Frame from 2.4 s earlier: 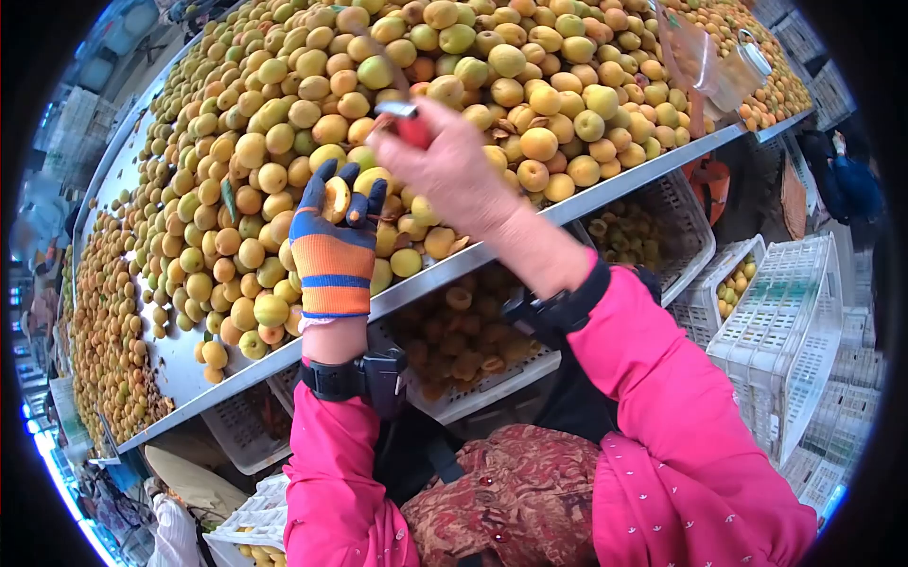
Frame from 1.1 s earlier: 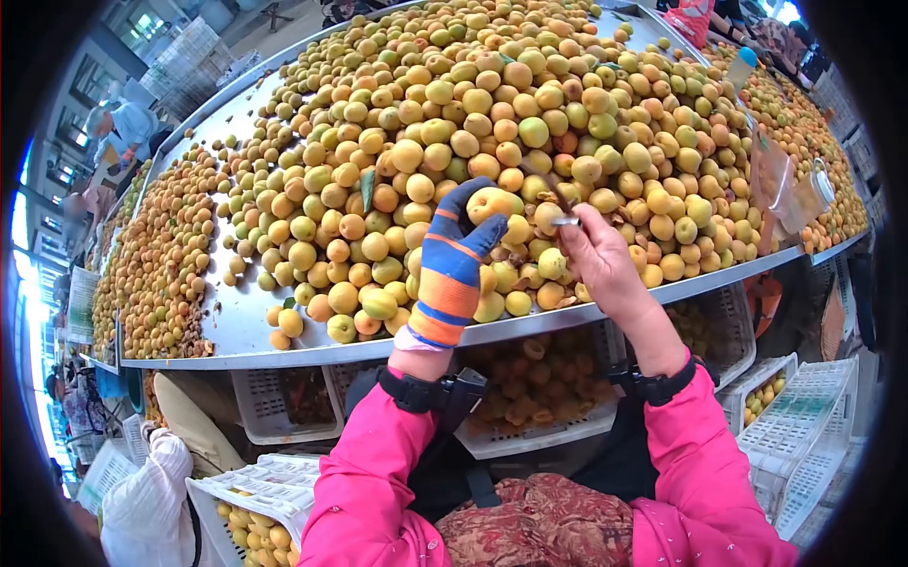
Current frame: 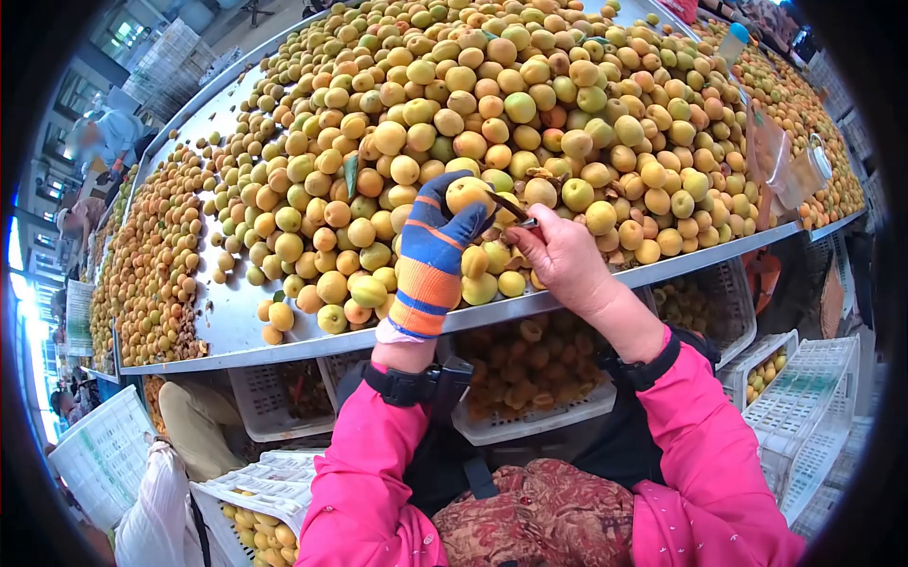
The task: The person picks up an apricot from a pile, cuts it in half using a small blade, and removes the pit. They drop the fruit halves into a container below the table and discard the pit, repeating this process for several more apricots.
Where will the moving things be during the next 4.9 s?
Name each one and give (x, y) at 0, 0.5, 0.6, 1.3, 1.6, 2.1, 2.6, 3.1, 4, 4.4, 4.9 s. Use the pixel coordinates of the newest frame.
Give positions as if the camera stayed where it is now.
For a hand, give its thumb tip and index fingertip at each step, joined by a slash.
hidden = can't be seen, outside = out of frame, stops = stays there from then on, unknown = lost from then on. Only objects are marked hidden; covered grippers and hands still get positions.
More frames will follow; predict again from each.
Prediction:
red-handled curved knife: (524, 220) (530, 215) (525, 228) (544, 221) (545, 223) (555, 222) (605, 186) (572, 190) (590, 180) (579, 182) (552, 209)
yellow-orange apricot: (470, 197) (485, 188) (466, 181) (503, 197) (512, 194) (504, 181) (517, 183) (541, 200) (514, 208) (535, 214) (518, 199)
left hand: (481, 205)/(468, 175) (480, 182)/(494, 167) (457, 182)/(486, 166) (511, 203)/(499, 180) (488, 193)/(514, 188) (485, 178)/(505, 174) (489, 181)/(517, 173) (528, 186)/(528, 181) (469, 170)/(516, 182) (522, 182)/(536, 186) (493, 182)/(520, 186)
right hand: (509, 234)/(521, 226) (520, 231)/(517, 216) (519, 247)/(519, 237) (534, 238)/(543, 231) (540, 236)/(544, 225) (550, 238)/(560, 233) (575, 199)/(567, 193) (540, 204)/(553, 188) (588, 170)/(570, 197) (544, 195)/(552, 190) (525, 233)/(529, 226)

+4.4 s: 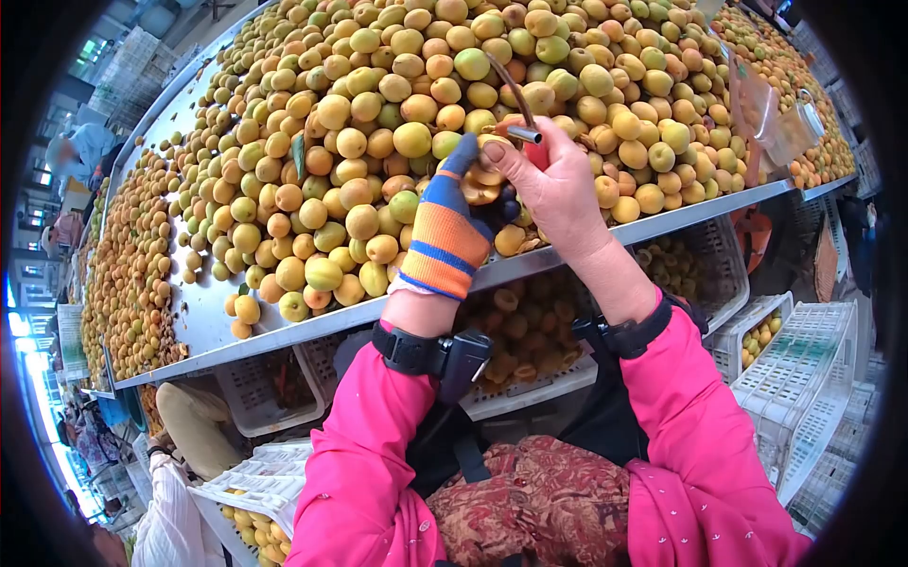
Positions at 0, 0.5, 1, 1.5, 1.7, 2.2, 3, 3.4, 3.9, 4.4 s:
red-handled curved knife: (531, 133) (504, 166) (655, 111) (644, 106) (636, 108) (617, 112) (595, 139) (546, 153) (498, 184) (478, 194)
yellow-orange apricot: (484, 174) (467, 159) (519, 182) (547, 197) (535, 198) (525, 190) (553, 303) hidden hidden hidden
yellow apricot: (568, 173) (568, 173) (568, 173) (568, 173) (568, 173) (568, 173) (568, 173) (519, 177) (405, 157) (406, 161)
left hand: (466, 140)/(486, 143) (438, 144)/(471, 145) (504, 157)/(518, 165) (547, 176)/(544, 171) (539, 214)/(535, 164) (507, 165)/(525, 164) (559, 314)/(575, 273) (495, 178)/(497, 164) (363, 150)/(395, 130) (401, 157)/(406, 132)
right hand: (489, 151)/(501, 145) (474, 197)/(481, 188) (659, 83)/(628, 120) (632, 83)/(605, 125) (632, 83)/(606, 121) (607, 86)/(588, 119) (566, 154)/(590, 144) (508, 207)/(529, 149) (480, 196)/(496, 210) (457, 207)/(477, 217)

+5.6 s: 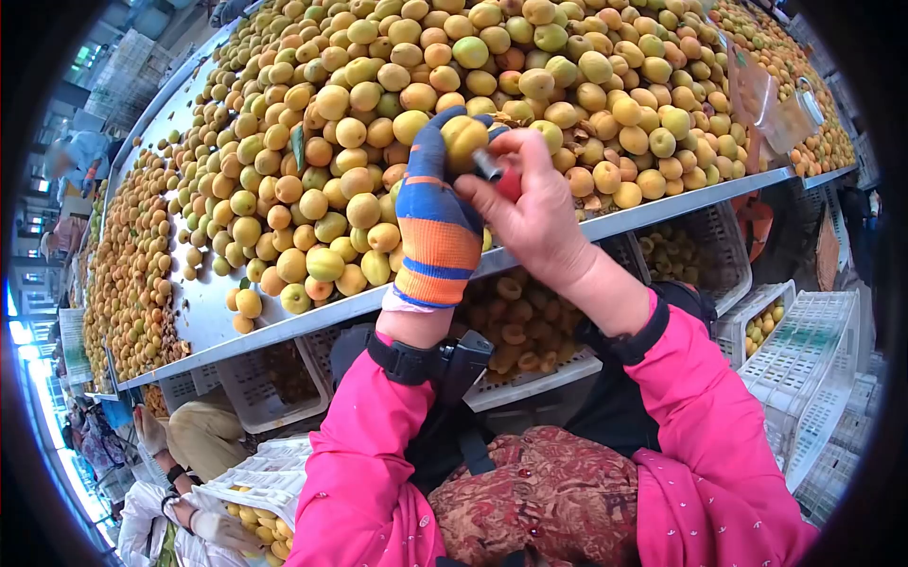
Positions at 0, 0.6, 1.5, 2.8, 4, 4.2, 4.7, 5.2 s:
red-handled curved knife: (492, 167) (495, 184) (494, 172) (509, 138) (517, 163) (553, 139) (663, 101) (633, 96)
yellow apricot: (464, 142) (401, 163) (419, 144) (468, 151) (424, 158) (451, 160) (535, 186) (546, 188)
left hand: (439, 127)/(463, 107) (347, 138)/(393, 135) (390, 134)/(416, 119) (451, 126)/(463, 126) (371, 130)/(424, 125) (405, 129)/(463, 133) (524, 149)/(550, 163) (548, 179)/(554, 166)
right hand: (469, 182)/(495, 152) (473, 199)/(490, 198) (471, 179)/(483, 196) (468, 153)/(491, 143) (506, 168)/(490, 196) (526, 151)/(512, 181) (665, 70)/(631, 118) (623, 65)/(607, 116)

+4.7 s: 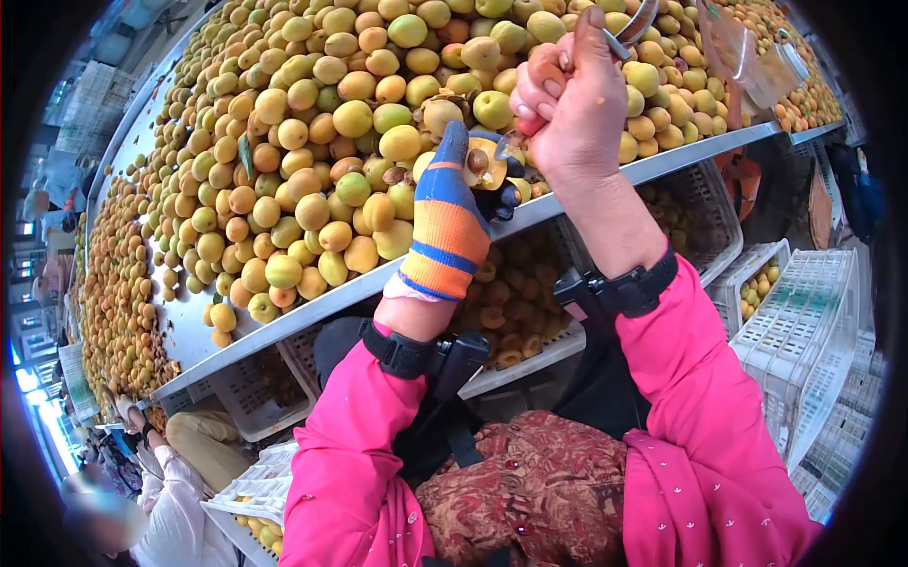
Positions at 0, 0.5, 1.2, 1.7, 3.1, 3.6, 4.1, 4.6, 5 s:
red-handled curved knife: (610, 48) (572, 46) (448, 108) (502, 58) hidden (599, 60) (621, 43) (591, 38) (530, 56)
yellow apricot: (482, 163) (496, 164) (418, 144) (391, 138) hidden hidden hidden hidden hidden
left hand: (461, 125)/(494, 136) (491, 155)/(496, 139) (384, 104)/(427, 105) (361, 121)/(402, 115) unknown
right hand: (608, 12)/(574, 73) (555, 13)/(543, 74) (415, 138)/(429, 119) (456, 117)/(463, 117) unknown

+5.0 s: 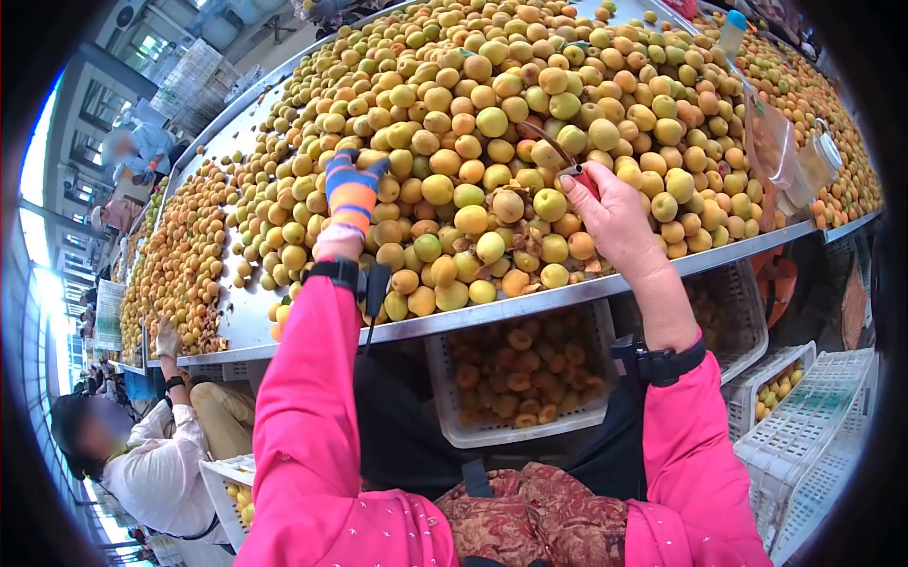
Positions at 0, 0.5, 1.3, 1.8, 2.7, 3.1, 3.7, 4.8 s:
red-handled curved knife: (576, 170) (520, 190) (504, 221) (476, 236) (496, 225) (486, 245) (468, 256) (513, 202)
yellow apricot: (367, 162) (475, 211) (421, 217) (433, 205) (437, 220) (414, 228) (418, 230) (482, 220)
left hand: (386, 161)/(355, 152) (464, 217)/(467, 189) (439, 237)/(424, 191) (416, 209)/(445, 195) (398, 200)/(440, 196) (379, 194)/(422, 202) (377, 196)/(425, 208) (458, 210)/(478, 195)
right hand: (567, 181)/(574, 187) (521, 198)/(512, 214) (494, 235)/(509, 233) (462, 248)/(482, 247) (468, 243)/(488, 236) (469, 259)/(496, 259) (453, 269)/(477, 271) (485, 219)/(503, 214)

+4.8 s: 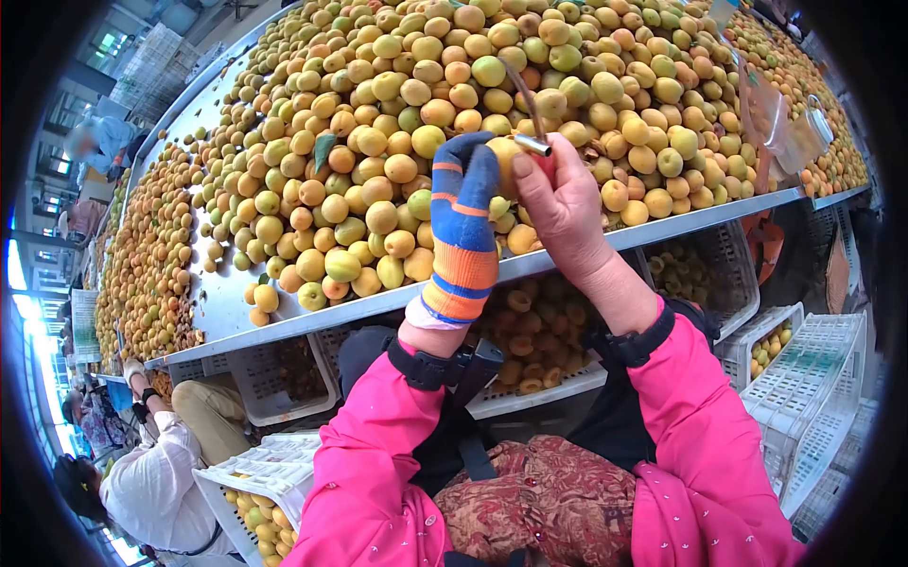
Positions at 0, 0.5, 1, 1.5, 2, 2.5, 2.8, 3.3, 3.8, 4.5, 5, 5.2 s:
red-handled curved knife: (539, 145) (535, 149) (533, 180) (527, 182) (653, 112) (624, 107) (622, 99) (503, 198) (623, 130) (568, 129) (533, 158) (526, 170)
yellow apricot: (504, 164) (477, 173) (454, 182) (439, 180) (541, 209) (547, 220) (546, 213) (490, 207) (530, 303) hidden hidden hidden
yellow-green apricot: (555, 154) (555, 154) (555, 154) (555, 154) (555, 154) (555, 154) (555, 154) (555, 154) (555, 154) (547, 139) (448, 171) (436, 168)
left hand: (479, 151)/(497, 138) (507, 148)/(504, 162) (422, 153)/(455, 151) (408, 154)/(451, 154) (521, 171)/(542, 184) (555, 211)/(551, 192) (556, 200)/(570, 196) (473, 181)/(498, 176) (552, 305)/(554, 305) (550, 252)/(566, 264) (449, 174)/(458, 152) (446, 183)/(430, 141)
right hand: (511, 162)/(524, 159) (529, 144)/(508, 162) (542, 130)/(507, 174) (529, 170)/(514, 216) (637, 91)/(619, 127) (612, 89)/(596, 126) (616, 81)/(597, 116) (491, 205)/(513, 189) (587, 165)/(591, 164) (540, 160)/(557, 128) (523, 174)/(517, 162) (513, 185)/(513, 166)

